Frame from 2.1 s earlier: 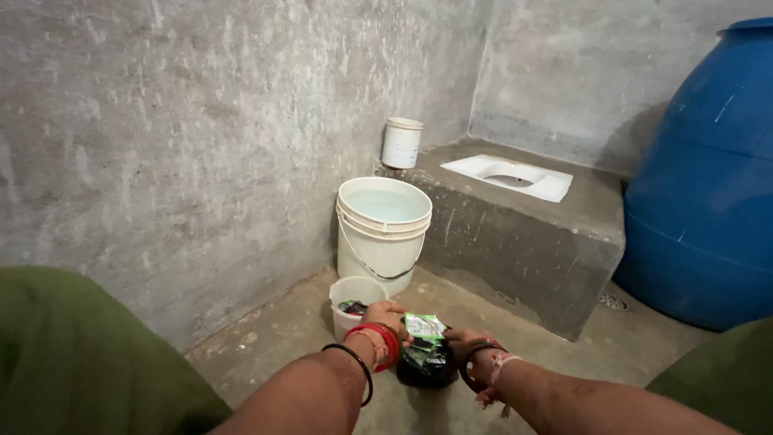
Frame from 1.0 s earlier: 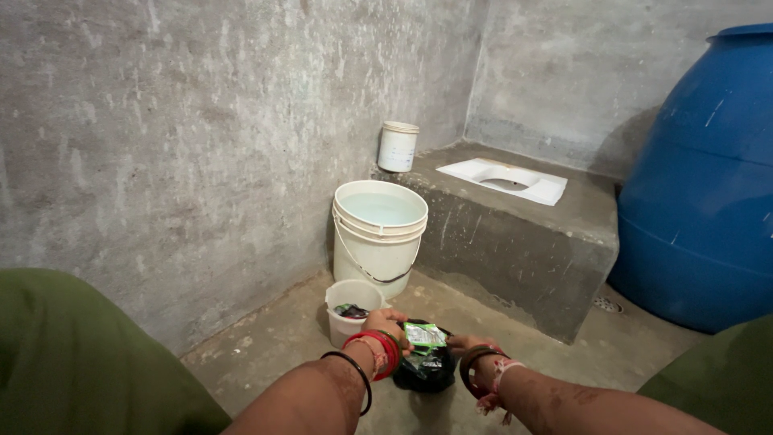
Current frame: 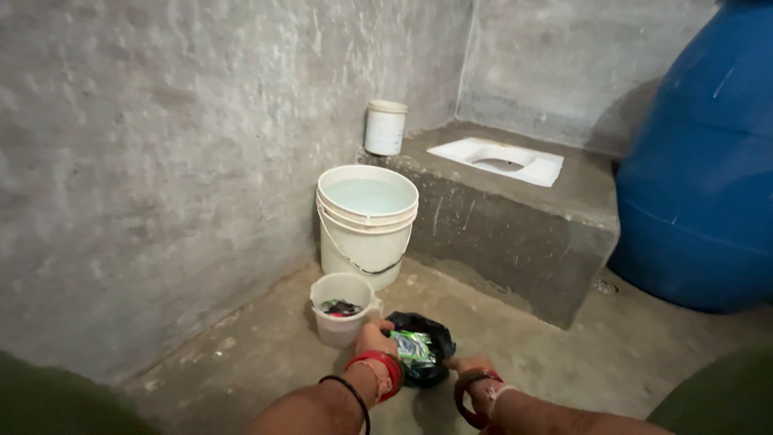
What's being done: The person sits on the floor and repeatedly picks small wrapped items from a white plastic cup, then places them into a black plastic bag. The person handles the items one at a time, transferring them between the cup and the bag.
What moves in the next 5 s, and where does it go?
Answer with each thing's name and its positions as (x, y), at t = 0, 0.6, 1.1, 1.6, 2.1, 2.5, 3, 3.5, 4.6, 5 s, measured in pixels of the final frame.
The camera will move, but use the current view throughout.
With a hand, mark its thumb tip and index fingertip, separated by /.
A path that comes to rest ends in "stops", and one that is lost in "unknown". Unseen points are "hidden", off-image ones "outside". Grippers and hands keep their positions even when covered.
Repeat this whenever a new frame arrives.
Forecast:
left hand: (389, 343)/(391, 326) (405, 340)/(415, 325) (407, 348)/(414, 339) (408, 356)/(412, 354) (410, 384)/(415, 378) (415, 369)/(419, 366) (406, 354)/(414, 344) (377, 340)/(386, 324) (339, 305)/(340, 300) (338, 306)/(337, 301)
right hand: (446, 359)/(455, 372) (434, 376)/(438, 387) (434, 374)/(435, 382) (434, 389)/(430, 382) (438, 375)/(436, 383) (441, 385)/(440, 377) (441, 350)/(464, 332) (405, 342)/(420, 311) (363, 342)/(360, 306) (362, 346)/(359, 303)

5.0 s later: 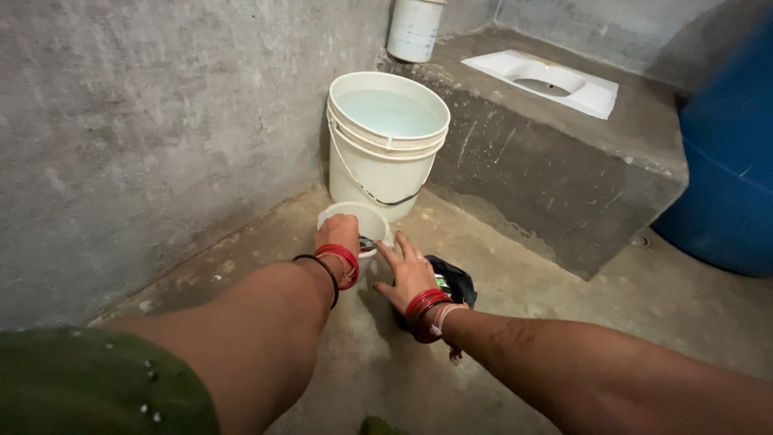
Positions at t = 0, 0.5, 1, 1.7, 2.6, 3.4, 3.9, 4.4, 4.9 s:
black-edged silver foil sachet: (365, 243) (364, 244) (361, 234) (359, 223) (376, 228) (403, 248) (420, 262) (425, 260) (431, 266)
left hand: (350, 239)/(349, 233) (347, 233)/(348, 230) (342, 214)/(346, 216) (330, 225)/(327, 229) (348, 222)/(353, 217) (378, 238)/(381, 234) (390, 251)/(393, 246) (396, 248)/(399, 242) (406, 256)/(408, 252)
right hand: (377, 289)/(377, 240) (377, 290)/(377, 240) (379, 284)/(379, 242) (386, 237)/(394, 225) (404, 228)/(403, 233) (433, 255)/(431, 258) (453, 268)/(446, 271) (464, 269)/(451, 271) (462, 275)/(457, 276)

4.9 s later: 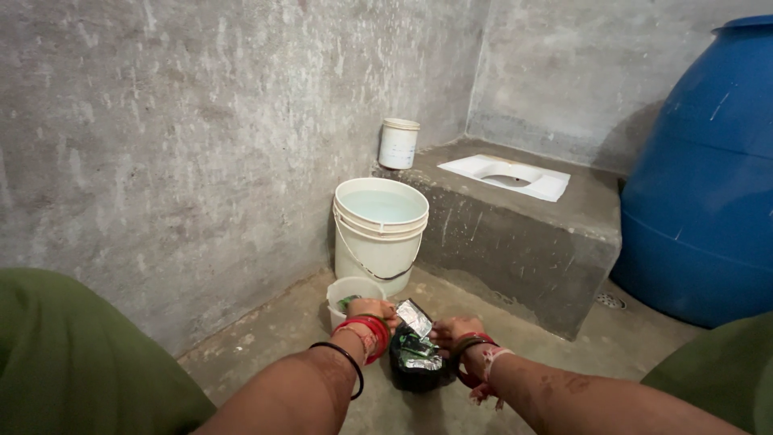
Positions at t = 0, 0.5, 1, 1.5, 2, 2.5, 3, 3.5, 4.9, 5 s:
black-edged silver foil sachet: (414, 318) (421, 320) (421, 322) (420, 329) (415, 339) (431, 345) hidden hidden hidden hidden
left hand: (395, 311)/(396, 308) (399, 310)/(403, 313) (411, 319)/(413, 321) (415, 330)/(415, 330) (407, 339)/(408, 340) (416, 334)/(419, 336) (429, 337)/(427, 339) (434, 344)/(429, 343) (435, 362)/(432, 354) (435, 353)/(433, 348)
right hand: (438, 323)/(435, 325) (444, 326)/(440, 331) (443, 330)/(439, 332) (439, 340)/(435, 345) (448, 344)/(446, 345) (457, 350)/(458, 343) (456, 356)/(461, 351) (459, 354)/(463, 345) stops

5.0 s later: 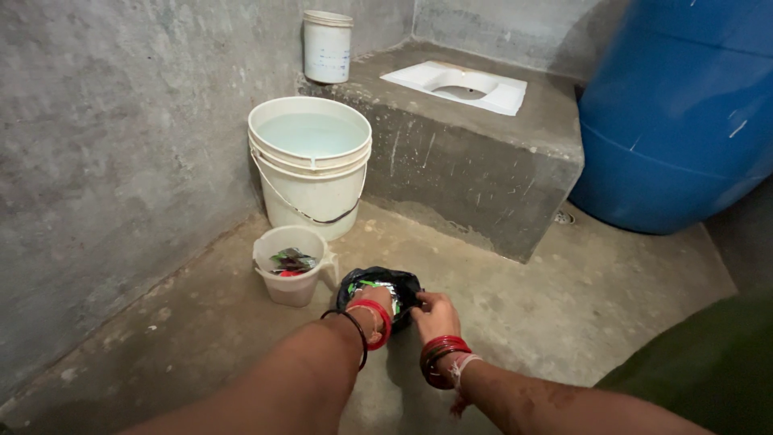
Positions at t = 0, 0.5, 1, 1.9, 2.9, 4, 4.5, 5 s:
green and silver sachet: hidden hidden hidden hidden hidden (294, 261) (290, 245) (284, 241)
left hand: (385, 310)/(383, 302) (383, 304)/(385, 291) (354, 294)/(364, 280) (300, 286)/(307, 268) (268, 258)/(271, 253) (268, 247)/(272, 245) (259, 232)/(262, 236) (266, 242)/(267, 244)
right hand: (415, 308)/(421, 295) (414, 303)/(417, 284) (383, 306)/(386, 268) (333, 290)/(350, 244) (311, 301)/(315, 257) (309, 304)/(315, 259) (312, 302)/(319, 260) (313, 299)/(316, 260)

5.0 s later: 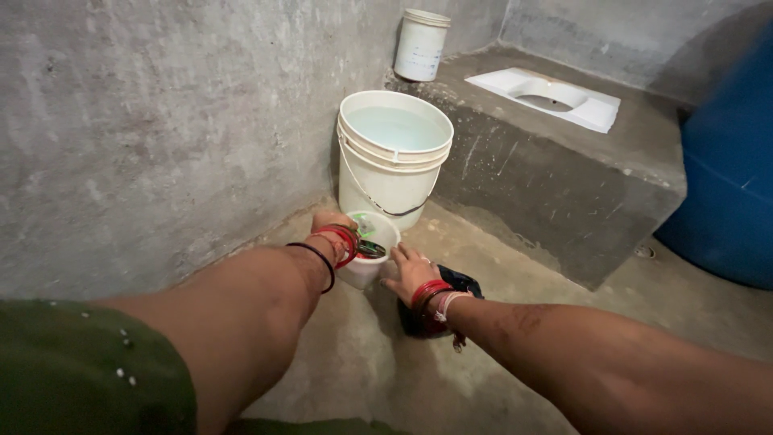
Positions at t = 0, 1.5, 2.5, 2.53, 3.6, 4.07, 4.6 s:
green and silver sachet: (362, 226) (408, 243) (421, 261) (423, 261) (446, 281) (440, 290) (442, 299)
left hand: (346, 224)/(347, 227) (381, 241)/(385, 243) (398, 260)/(403, 254) (399, 260)/(403, 253) (417, 276)/(418, 270) (419, 287)/(421, 285) (415, 292)/(419, 291)
right hand: (386, 284)/(393, 249) (434, 249)/(444, 276) (448, 273)/(454, 285) (448, 275)/(455, 288) (461, 303)/(472, 313) (452, 309)/(463, 318) (462, 320)/(464, 324)

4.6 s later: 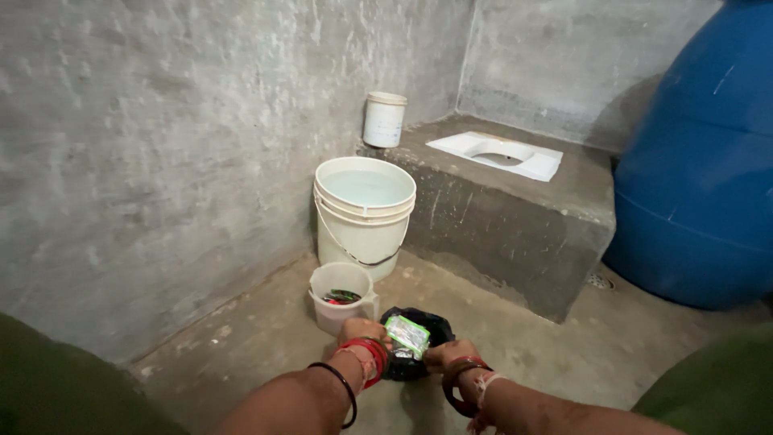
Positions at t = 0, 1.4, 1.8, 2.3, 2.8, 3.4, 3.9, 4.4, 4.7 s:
left hand: (383, 331)/(386, 330) (403, 321)/(405, 325) (404, 322)/(406, 325) (406, 324)/(406, 329) (409, 326)/(408, 333) (407, 323)/(404, 330) (403, 316)/(399, 316) (407, 324)/(403, 318) (420, 321)/(402, 311)
right hand: (426, 353)/(428, 357) (441, 336)/(443, 323) (443, 339)/(442, 325) (442, 340)/(441, 328) (436, 341)/(442, 331) (430, 336)/(447, 326) (426, 339)/(444, 314) stops

